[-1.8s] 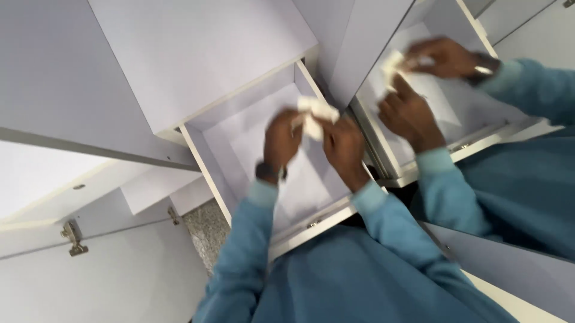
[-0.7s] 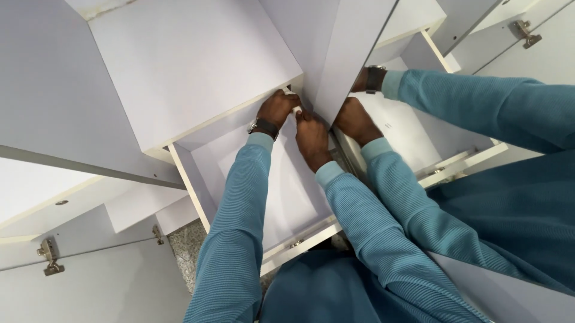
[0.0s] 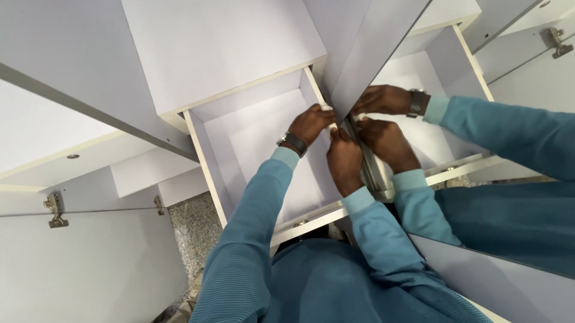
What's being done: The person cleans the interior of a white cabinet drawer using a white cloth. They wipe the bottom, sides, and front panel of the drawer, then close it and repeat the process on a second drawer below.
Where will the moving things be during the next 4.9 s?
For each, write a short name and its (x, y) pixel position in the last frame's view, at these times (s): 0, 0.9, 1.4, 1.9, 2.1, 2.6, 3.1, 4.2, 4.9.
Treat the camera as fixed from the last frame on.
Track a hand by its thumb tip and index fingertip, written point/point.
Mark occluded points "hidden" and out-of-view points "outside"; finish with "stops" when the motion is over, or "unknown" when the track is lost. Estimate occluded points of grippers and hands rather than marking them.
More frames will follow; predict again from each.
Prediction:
white folded cloth: (330, 118) (319, 171) (318, 143) (259, 124) (205, 126) (169, 110) (166, 35) (190, 130) (214, 218)
left hand: (326, 124)/(335, 120) (315, 171)/(328, 168) (315, 149)/(329, 144) (256, 128)/(263, 129) (198, 127)/(196, 116) (170, 115)/(153, 105) (176, 48)/(169, 41) (198, 140)/(195, 145) (214, 232)/(205, 225)
right hand: (334, 135)/(335, 132) (322, 185)/(327, 185) (317, 160)/(318, 161) (268, 141)/(267, 136) (221, 130)/(220, 125) (184, 102)/(180, 101) (179, 34)/(175, 26) (182, 121)/(183, 117) (215, 211)/(211, 203)

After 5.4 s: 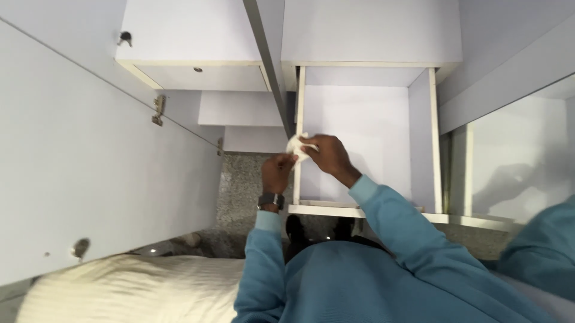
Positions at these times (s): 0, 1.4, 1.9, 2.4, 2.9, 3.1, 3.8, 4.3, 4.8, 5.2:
white folded cloth: (299, 147) (407, 222) (465, 220) (453, 206) (446, 85) (464, 44) (456, 34) (456, 56) (458, 118) (457, 131)
left hand: (296, 158)/(292, 154) (401, 235)/(398, 230) (463, 229)/(455, 223) (441, 210)/(446, 204) (425, 91)/(428, 88) (443, 45)/(449, 43) (450, 30)/(456, 28) (452, 52)/(457, 55) (449, 122)/(458, 121) (450, 141)/(466, 138)
right hand: (302, 148)/(299, 138) (413, 222)/(416, 216) (480, 216)/(486, 207) (463, 211)/(467, 195) (463, 96)/(466, 76) (467, 62)/(473, 51) (460, 44)/(459, 33) (460, 72)/(457, 63) (463, 134)/(459, 125) (456, 157)/(453, 155)

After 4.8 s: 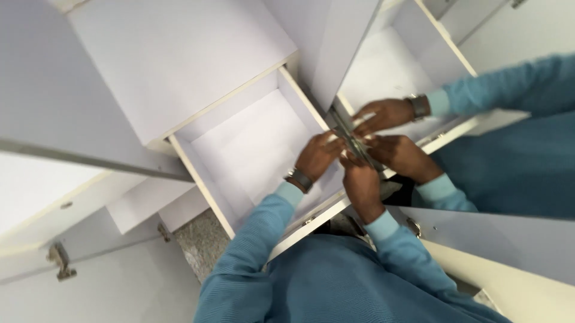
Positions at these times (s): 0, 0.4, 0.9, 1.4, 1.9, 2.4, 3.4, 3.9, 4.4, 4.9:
white folded cloth: (341, 147) (346, 160) (284, 145) (272, 123) (273, 106) (259, 130) (246, 150) (237, 145) (241, 159) (279, 110)
left hand: (338, 151)/(346, 145) (345, 172)/(357, 163) (285, 142)/(275, 130) (277, 145)/(268, 131) (288, 124)/(278, 109) (279, 142)/(265, 131) (274, 162)/(248, 152) (279, 165)/(252, 153) (286, 184)/(255, 162) (296, 134)/(283, 113)
right hand: (350, 164)/(342, 156) (355, 186)/(353, 184) (292, 153)/(286, 151) (292, 119)/(281, 112) (280, 115)/(276, 108) (274, 141)/(263, 128) (252, 158)/(245, 154) (235, 161)/(228, 146) (246, 167)/(234, 157) (285, 111)/(277, 101)

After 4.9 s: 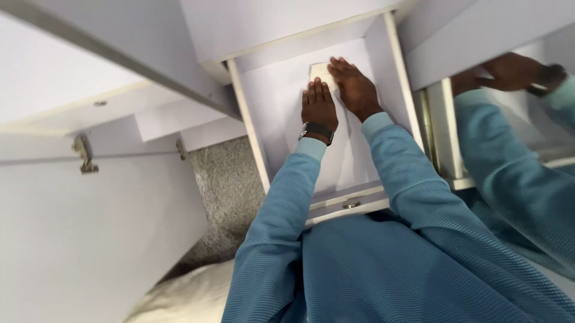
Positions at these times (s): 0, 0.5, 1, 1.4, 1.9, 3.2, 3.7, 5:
white folded cloth: (323, 76) (324, 76) (324, 72) (314, 94) (295, 111) (320, 80) (304, 105) (285, 137)
left hand: (331, 106)/(323, 81) (319, 82)/(321, 79) (324, 92)/(320, 83) (304, 109)/(301, 101) (285, 127)/(279, 120) (322, 96)/(316, 88) (313, 133)/(302, 119) (290, 152)/(278, 141)
right hand: (334, 80)/(327, 66) (330, 81)/(325, 69) (336, 82)/(327, 70) (330, 97)/(323, 90) (309, 119)/(303, 114) (327, 81)/(325, 82) (315, 110)/(312, 103) (297, 142)/(293, 138)

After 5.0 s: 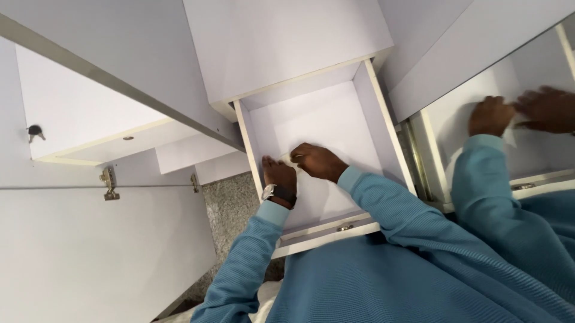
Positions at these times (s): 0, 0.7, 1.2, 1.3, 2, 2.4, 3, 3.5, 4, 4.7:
white folded cloth: (288, 161) (279, 150) (311, 129) (320, 118) (312, 221) (322, 222) (341, 224) (364, 226) (282, 264) (298, 272)
white drawer: (322, 157) (322, 157) (322, 157) (322, 157) (322, 157) (322, 157) (322, 157) (322, 157) (322, 157) (347, 164)
left hand: (292, 175)/(282, 164) (286, 164)/(279, 152) (326, 147)/(327, 149) (331, 140)/(332, 142) (320, 203)/(320, 200) (313, 217)/(304, 216) (416, 192)/(408, 198) (368, 219)/(373, 213) (303, 250)/(310, 243) (316, 259)/(311, 247)
right hand: (299, 166)/(295, 161) (298, 156)/(290, 156) (328, 134)/(328, 132) (337, 128)/(339, 127) (336, 214)/(337, 211) (313, 220)/(312, 217) (422, 193)/(430, 201) (380, 219)/(386, 214) (325, 257)/(322, 247) (327, 260)/(323, 248)

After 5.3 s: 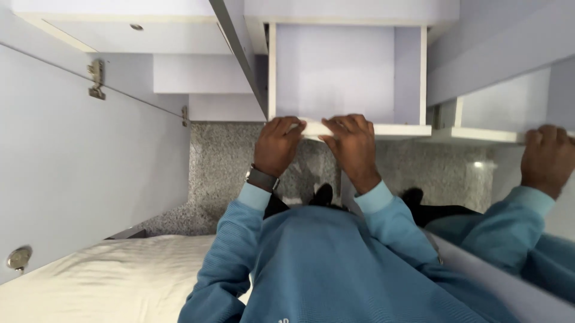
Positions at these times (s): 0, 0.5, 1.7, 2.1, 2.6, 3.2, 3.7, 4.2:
white folded cloth: (314, 130) (299, 106) outside outside outside outside outside outside
white drawer: (348, 79) (333, 65) (326, 68) (341, 67) (347, 54) (344, 49) (352, 49) (380, 28)
left hand: (301, 134)/(303, 124) (293, 119)/(295, 116) (286, 126)/(279, 101) (297, 106)/(278, 73) (307, 63)/(275, 25) (286, 90)/(279, 72) (293, 79)/(291, 78) (339, 27)/outside
right hand: (321, 139)/(323, 123) (314, 121)/(310, 113) (364, 86)/(394, 70) (374, 71)/(402, 55) (385, 29)/(414, 6) (392, 76)/(409, 61) (370, 75)/(375, 83) (354, 38)/(358, 20)

